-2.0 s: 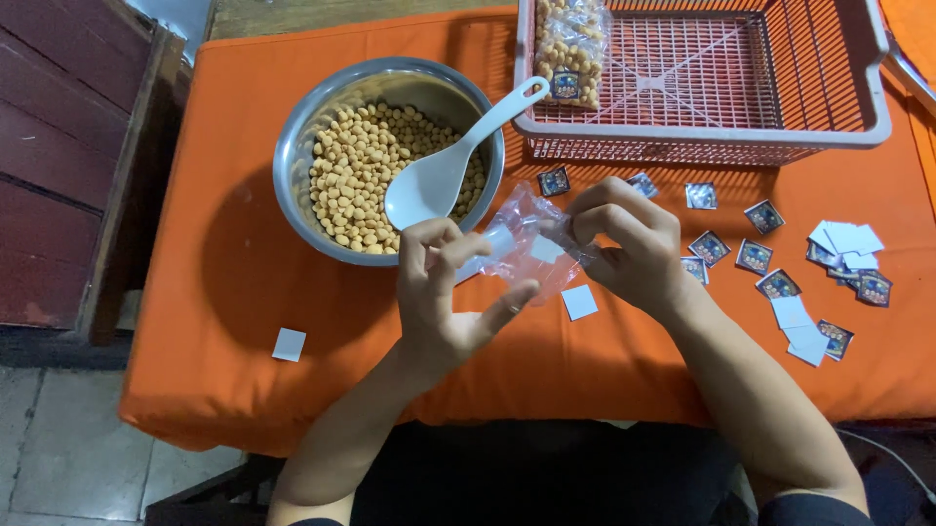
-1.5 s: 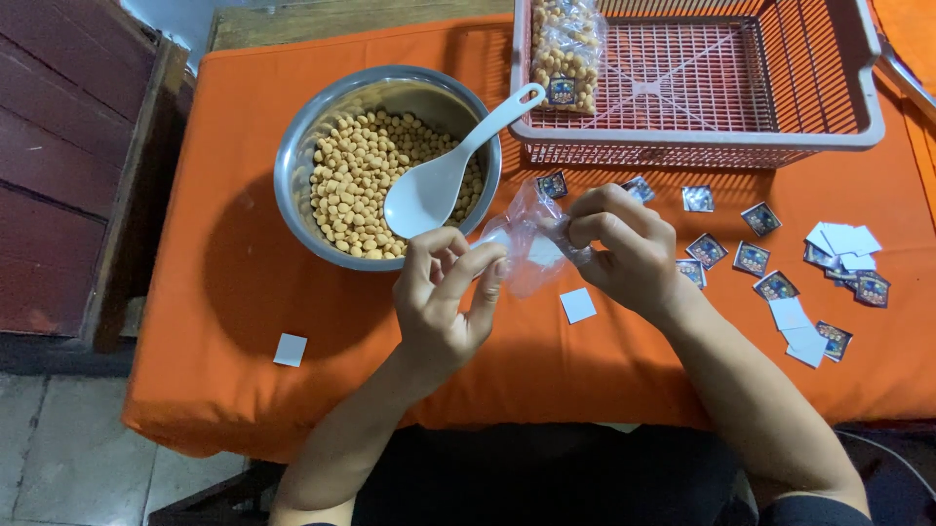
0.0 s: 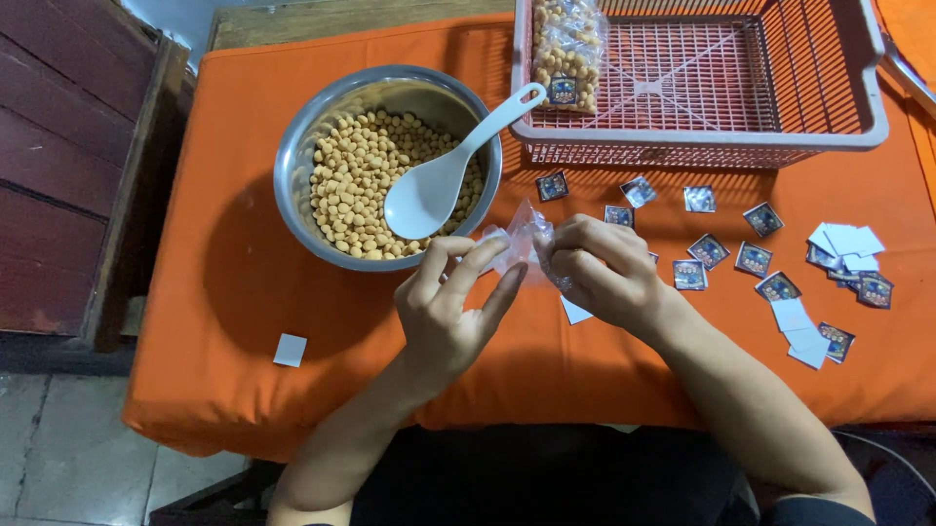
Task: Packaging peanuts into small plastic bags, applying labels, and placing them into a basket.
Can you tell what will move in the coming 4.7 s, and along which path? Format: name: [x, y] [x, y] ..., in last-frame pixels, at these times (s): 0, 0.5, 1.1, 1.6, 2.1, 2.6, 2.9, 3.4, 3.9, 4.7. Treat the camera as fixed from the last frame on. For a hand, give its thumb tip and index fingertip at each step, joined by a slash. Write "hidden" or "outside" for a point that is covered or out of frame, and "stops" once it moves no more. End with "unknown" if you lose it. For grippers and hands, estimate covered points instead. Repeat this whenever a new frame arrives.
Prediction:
small clear plastic bag: [522, 245] [515, 254] [517, 245] [511, 256] [494, 267] [503, 262] [483, 270] [523, 288] [528, 277] [517, 251]
left hand: [520, 262]/[505, 243] [486, 251]/[489, 246] [537, 282]/[488, 259] [504, 277]/[485, 261] [469, 272]/[462, 267] [488, 265]/[474, 260] [472, 275]/[450, 250] [523, 269]/[507, 253] [533, 278]/[507, 233] [525, 269]/[515, 246]
right hand: [557, 239]/[552, 268] [545, 246]/[545, 271] [554, 235]/[560, 267] [545, 257]/[543, 281] [532, 262]/[532, 290] [530, 260]/[543, 297] [497, 328]/[539, 309] [529, 230]/[529, 236] [545, 219]/[543, 225] [571, 209]/[557, 200]

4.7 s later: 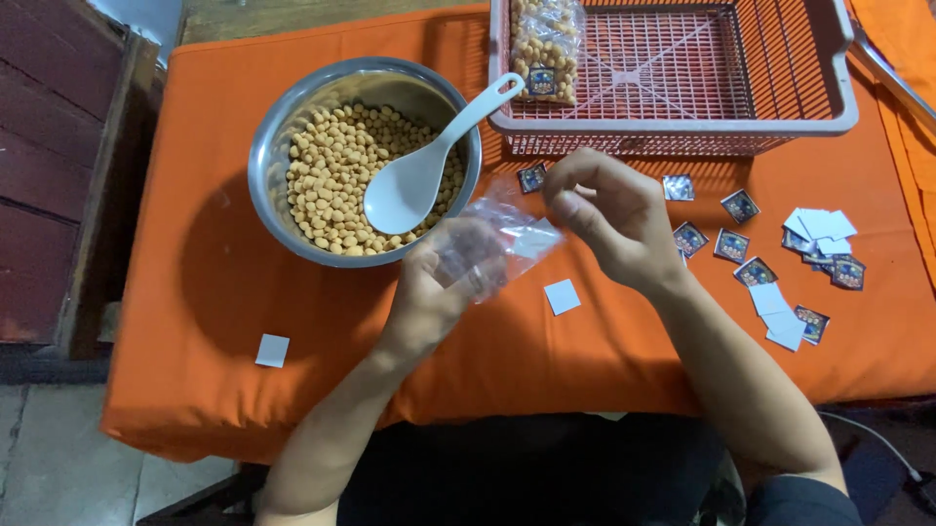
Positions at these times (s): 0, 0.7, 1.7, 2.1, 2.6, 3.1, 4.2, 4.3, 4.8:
small clear plastic bag: [500, 241] [488, 260] [495, 234] [499, 267] [490, 279] [488, 269] [495, 264] [492, 268] [481, 267]
left hand: [509, 259]/[497, 236] [493, 256]/[488, 246] [485, 245]/[487, 223] [501, 255]/[494, 217] [470, 246]/[468, 223] [470, 247]/[469, 225] [463, 238]/[465, 224] [464, 239]/[466, 225] [451, 239]/[449, 223]
right hand: [551, 197]/[538, 189] [517, 252]/[514, 235] [539, 202]/[527, 200] [525, 216]/[517, 216] [525, 229]/[513, 217] [522, 239]/[519, 228] [534, 229]/[524, 198] [526, 241]/[511, 204] [515, 274]/[503, 231]

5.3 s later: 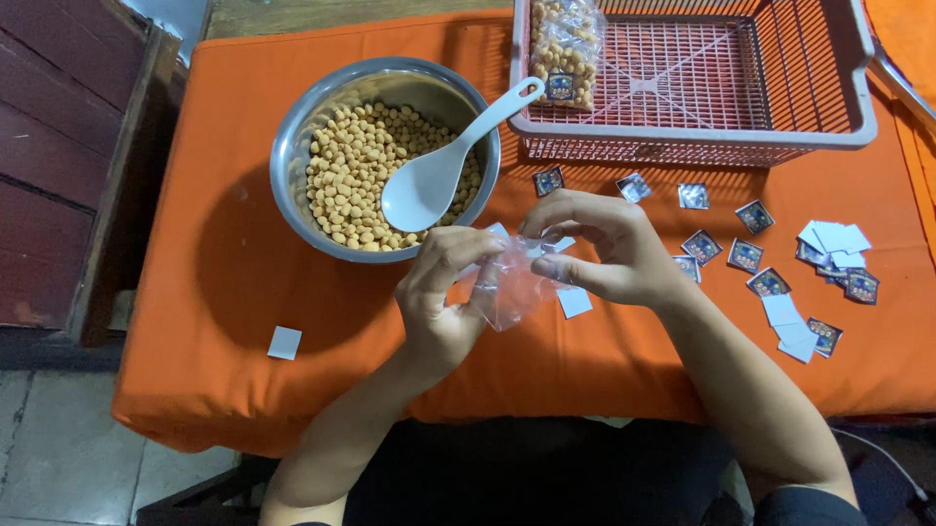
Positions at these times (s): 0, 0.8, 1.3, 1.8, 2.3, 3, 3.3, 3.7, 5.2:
small clear plastic bag: [510, 282] [526, 276] [486, 246] [501, 240] [531, 300] [510, 280] [504, 293] [513, 267] [506, 257]
white plastic rice spoon: [439, 169] [439, 169] [439, 169] [439, 169] [439, 169] [439, 169] [439, 169] [439, 169] [452, 124]
left hand: [500, 256]/[502, 245] [513, 274]/[520, 218] [476, 255]/[446, 217] [499, 262]/[456, 249] [548, 276]/[557, 236] [543, 293]/[534, 230] [544, 341]/[555, 243] [561, 293]/[569, 244] [529, 297]/[538, 237]
right hand: [529, 260]/[521, 238] [539, 225]/[533, 227] [483, 293]/[533, 277] [542, 236]/[560, 245] [539, 249]/[534, 189] [543, 276]/[508, 275] [546, 291]/[488, 301] [532, 254]/[500, 264] [465, 115]/[450, 98]

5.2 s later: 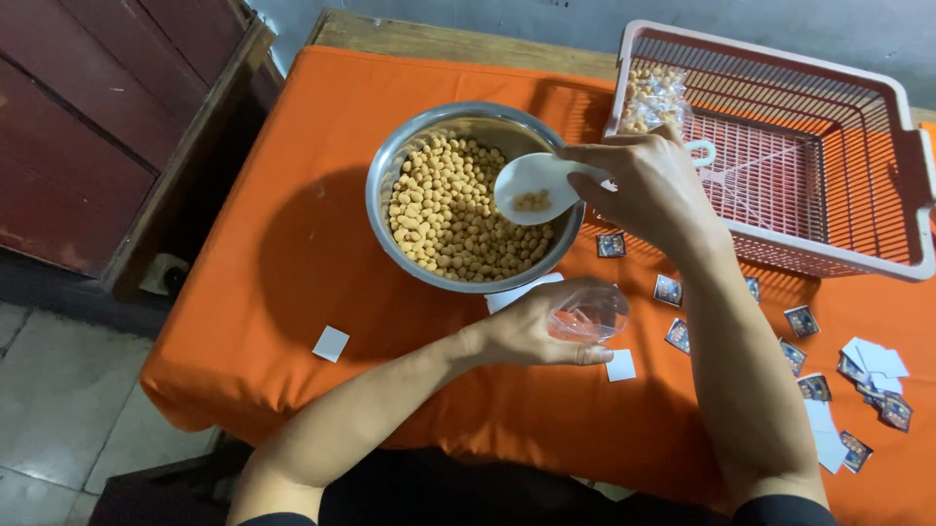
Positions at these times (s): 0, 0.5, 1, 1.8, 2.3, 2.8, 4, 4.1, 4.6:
small clear plastic bag: [588, 314] [585, 312] [580, 306] [585, 309] [582, 311] [579, 313] [585, 340] [586, 339] [581, 313]
white plastic rice spoon: [562, 181] [567, 176] [582, 189] [612, 245] [617, 246] [613, 243] [564, 191] [564, 192] [601, 225]
left hand: [605, 358]/[622, 302] [608, 352]/[622, 302] [608, 344]/[618, 301] [612, 337]/[619, 303] [611, 337]/[615, 305] [608, 339]/[619, 313] [602, 384]/[631, 345] [603, 382]/[632, 343] [603, 340]/[617, 307]
right hand: [575, 176]/[564, 157] [585, 164]/[571, 152] [609, 180]/[591, 160] [632, 234]/[618, 210] [633, 234]/[627, 216] [631, 229]/[632, 212] [585, 178]/[578, 170] [588, 177]/[581, 171] [630, 218]/[615, 195]

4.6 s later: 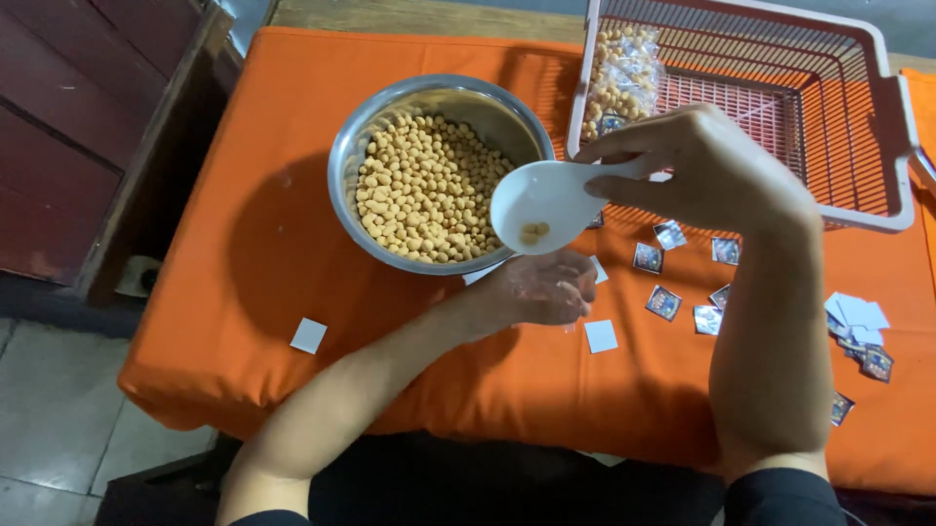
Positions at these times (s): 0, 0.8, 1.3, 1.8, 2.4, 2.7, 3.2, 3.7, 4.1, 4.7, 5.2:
small clear plastic bag: [553, 289] [563, 306] [562, 317] [555, 299] [556, 272] [551, 274] [551, 270] [573, 288] [578, 284] [564, 280] [563, 278]
white plastic rice spoon: [567, 197] [496, 178] [511, 186] [528, 177] [578, 197] [584, 209] [545, 184] [544, 270] [547, 266] [476, 210] [502, 189]
left hand: [575, 316]/[590, 281] [581, 348]/[604, 300] [581, 360]/[609, 313] [572, 332]/[590, 286] [573, 297]/[590, 246] [571, 304]/[584, 262] [576, 293]/[584, 247] [559, 238]/[542, 239] [574, 271]/[585, 265] [588, 300]/[591, 276] [580, 295]/[581, 269]
right hand: [597, 188]/[580, 165] [509, 167]/[511, 166] [525, 171]/[521, 164] [550, 162]/[544, 155] [618, 199]/[599, 172] [608, 204]/[617, 192] [587, 260]/[556, 167] [586, 266]/[535, 211] [592, 266]/[538, 208] [504, 210]/[485, 184] [533, 187]/[518, 173]

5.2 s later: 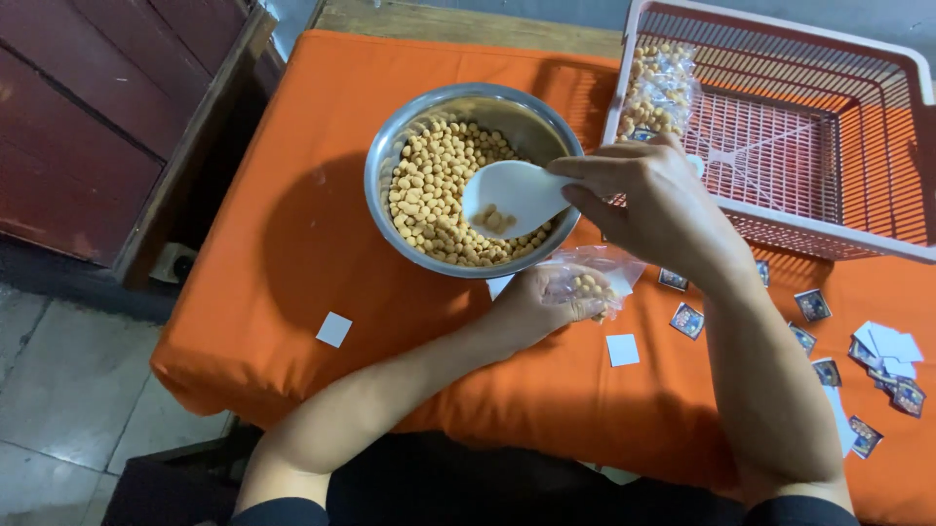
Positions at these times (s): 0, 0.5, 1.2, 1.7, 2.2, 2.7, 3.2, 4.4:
white plastic rice spoon: [535, 193] [568, 188] [585, 174] [582, 172] [584, 169] [624, 203] [532, 193] [606, 192]
left hand: [605, 303]/[606, 277] [610, 302]/[615, 280] [610, 306]/[601, 288] [604, 298]/[602, 271] [602, 293]/[602, 261] [598, 288]/[603, 250] [605, 307]/[611, 279] [600, 290]/[603, 252]
right hand: [566, 193]/[552, 178] [599, 178]/[588, 166] [621, 176]/[606, 145] [617, 174]/[604, 144] [620, 171]/[607, 144] [654, 202]/[658, 184] [551, 182]/[554, 183] [646, 199]/[636, 167]

